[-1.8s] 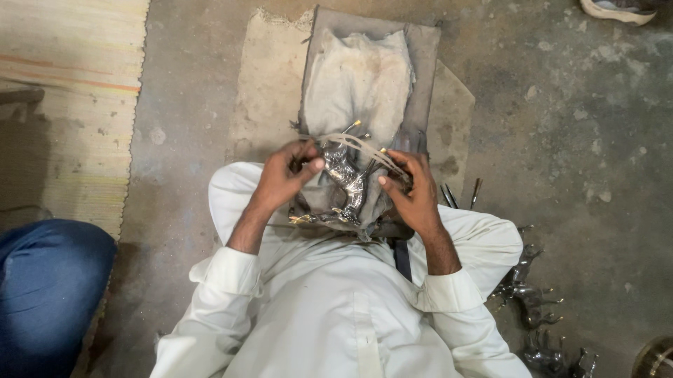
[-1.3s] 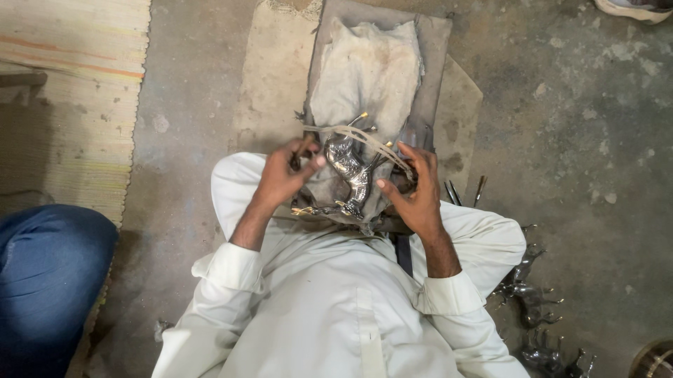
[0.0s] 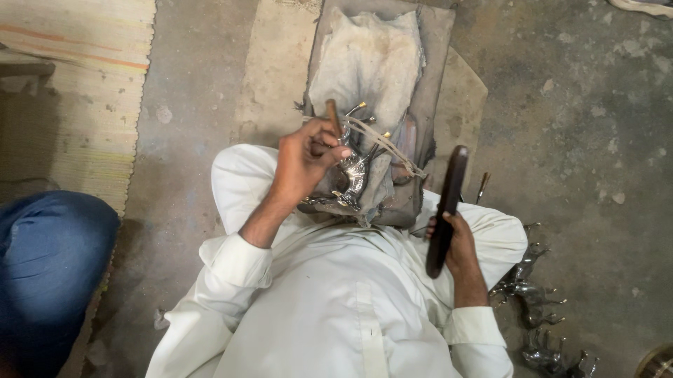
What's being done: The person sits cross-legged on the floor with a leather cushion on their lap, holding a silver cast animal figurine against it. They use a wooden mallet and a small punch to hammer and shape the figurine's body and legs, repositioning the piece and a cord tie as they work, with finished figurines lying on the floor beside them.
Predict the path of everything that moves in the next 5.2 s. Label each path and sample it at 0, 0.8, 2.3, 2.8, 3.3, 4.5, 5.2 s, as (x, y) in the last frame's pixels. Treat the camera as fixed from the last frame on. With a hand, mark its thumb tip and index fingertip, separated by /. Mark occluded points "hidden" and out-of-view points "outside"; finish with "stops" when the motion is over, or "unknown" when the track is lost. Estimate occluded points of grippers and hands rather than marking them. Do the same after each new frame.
dark wooden mallet bar: (447, 212) (453, 134) (466, 137) (470, 168) (474, 123) (468, 131) (473, 131)
small brown punch: (334, 122) (371, 135) (381, 140) (355, 121) (381, 130) (344, 159) (348, 157)
left hand: (348, 149)/(341, 130) (368, 154)/(365, 132) (371, 158)/(370, 141) (358, 144)/(356, 122) (370, 154)/(373, 131) (341, 170)/(353, 148) (348, 164)/(353, 149)
right hand: (440, 206)/(431, 199) (450, 145)/(459, 123) (467, 154)/(478, 137) (461, 178)/(466, 159) (449, 149)/(463, 135) (458, 126)/(452, 120) (469, 131)/(466, 121)

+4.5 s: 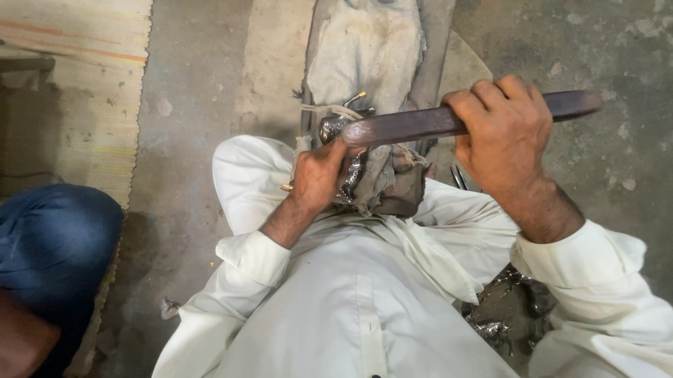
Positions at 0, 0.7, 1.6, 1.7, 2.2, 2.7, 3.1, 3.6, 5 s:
dark wooden mallet bar: (471, 118) (477, 118) (489, 124) (492, 109) (490, 128) (495, 127) (470, 135) (393, 197) (512, 101)
small brown punch: (346, 150) (350, 148) (364, 147) (372, 144) (370, 149) (372, 150) (326, 147) (309, 133) (391, 110)
left hand: (343, 161)/(355, 139) (350, 155)/(355, 140) (345, 161)/(362, 136) (352, 160)/(364, 137) (348, 164)/(367, 139) (350, 161)/(366, 142) (341, 159)/(333, 143) (340, 149)/(325, 135) (390, 125)/(382, 111)
right hand: (462, 114)/(455, 107) (473, 119)/(470, 108) (484, 127)/(481, 114) (482, 129)/(481, 114) (483, 132)/(481, 120) (487, 127)/(483, 116) (463, 160)/(472, 145) (372, 219)/(398, 206) (476, 114)/(494, 103)

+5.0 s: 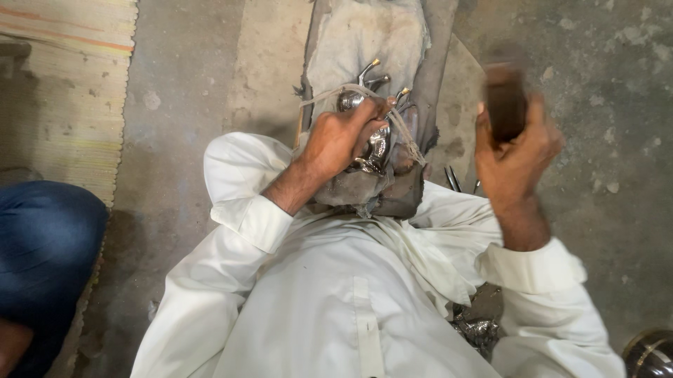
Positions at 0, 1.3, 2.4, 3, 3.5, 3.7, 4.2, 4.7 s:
dark wooden mallet bar: (506, 103) (516, 105) (480, 123) (491, 115) (526, 114) (533, 116) (531, 121) (518, 122)
small brown punch: (386, 108) (386, 117) (342, 100) (376, 118) (374, 118) (378, 120) (384, 120) (393, 124)
left hand: (385, 124)/(377, 109) (388, 130)/(384, 112) (356, 115)/(345, 98) (377, 127)/(375, 110) (378, 129)/(375, 117) (378, 129)/(382, 113) (374, 129)/(385, 111) (369, 132)/(389, 113)
right hand: (471, 114)/(489, 104) (509, 108)/(509, 96) (470, 149)/(490, 134) (499, 120)/(503, 104) (510, 121)/(505, 101) (518, 117)/(509, 99) (518, 114)/(511, 100) (521, 129)/(521, 107)

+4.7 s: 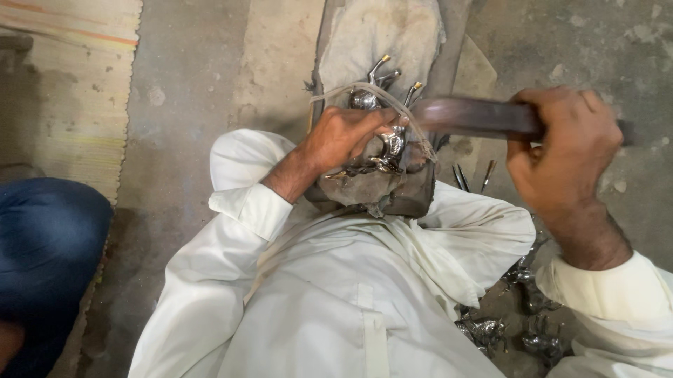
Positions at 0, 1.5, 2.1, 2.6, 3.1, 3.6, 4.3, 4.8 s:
dark wooden mallet bar: (524, 122) (493, 137) (500, 122) (527, 109) (534, 107) (520, 104) (546, 126) (502, 92)
small brown punch: (396, 122) (355, 95) (373, 109) (367, 115) (373, 113) (380, 110) (356, 101) (371, 105)
left hand: (372, 130)/(393, 111) (363, 106)/(355, 95) (378, 119)/(376, 100) (366, 120)/(375, 110) (363, 116)/(374, 104) (367, 116)/(381, 100) (360, 100)/(363, 93) (375, 119)/(369, 106)
right hand: (526, 129)/(527, 107) (496, 157)/(507, 134) (482, 126)/(491, 105) (508, 107)/(495, 86) (516, 115)/(507, 90) (515, 115)/(504, 94) (519, 135)/(510, 108) (507, 101)/(508, 80)

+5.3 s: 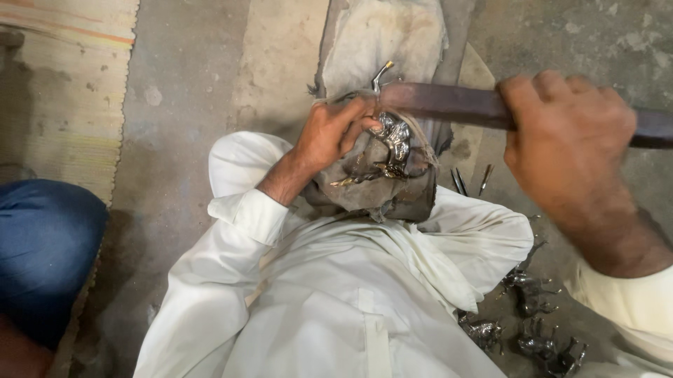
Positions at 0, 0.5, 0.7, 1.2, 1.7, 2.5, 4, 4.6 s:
dark wooden mallet bar: (536, 113) (537, 118) (537, 122) (528, 130) (518, 126) (450, 190) (420, 157) (421, 151)
small brown punch: (373, 109) (383, 113) (385, 115) (391, 121) (397, 124) (306, 136) (305, 102) (310, 95)
left hand: (369, 119)/(371, 107) (362, 129)/(381, 107) (364, 130)/(384, 107) (363, 131)/(392, 108) (367, 136)/(397, 116) (325, 149)/(316, 136) (309, 106)/(311, 98) (313, 95)/(315, 83)
right hand: (514, 118)/(514, 95) (518, 122)/(519, 102) (513, 126)/(515, 104) (519, 136)/(522, 117) (514, 140)/(519, 123) (431, 190)/(436, 181) (392, 157)/(405, 150) (392, 145)/(405, 140)

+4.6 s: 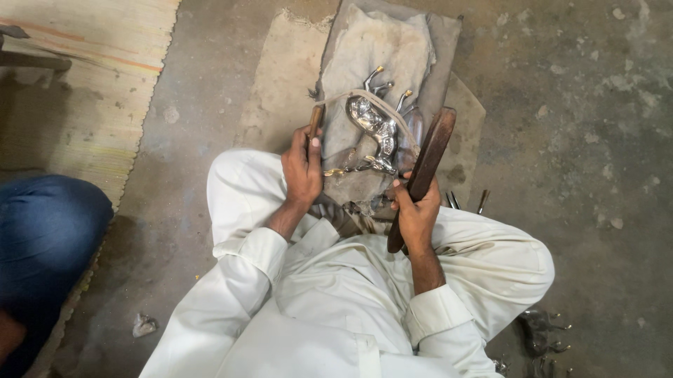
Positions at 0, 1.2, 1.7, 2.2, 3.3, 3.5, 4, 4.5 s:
dark wooden mallet bar: (422, 181) (414, 202) (420, 220) (421, 222) (454, 173) (443, 150) (496, 119) (485, 108)
small brown punch: (314, 125) (312, 150) (318, 170) (302, 161) (365, 139) stops
left hand: (317, 124)/(320, 115) (314, 152)/(318, 147) (321, 173)/(325, 169) (309, 162)/(317, 156) (373, 157)/(371, 134) (372, 154)/(370, 131) (371, 152)/(365, 134) (370, 153)/(368, 129)
right hand: (393, 175)/(406, 170) (388, 197)/(400, 190) (393, 217)/(405, 208) (394, 216)/(407, 208) (439, 198)/(439, 180) (444, 172)/(457, 148) (480, 126)/(472, 103) (481, 120)/(482, 103)

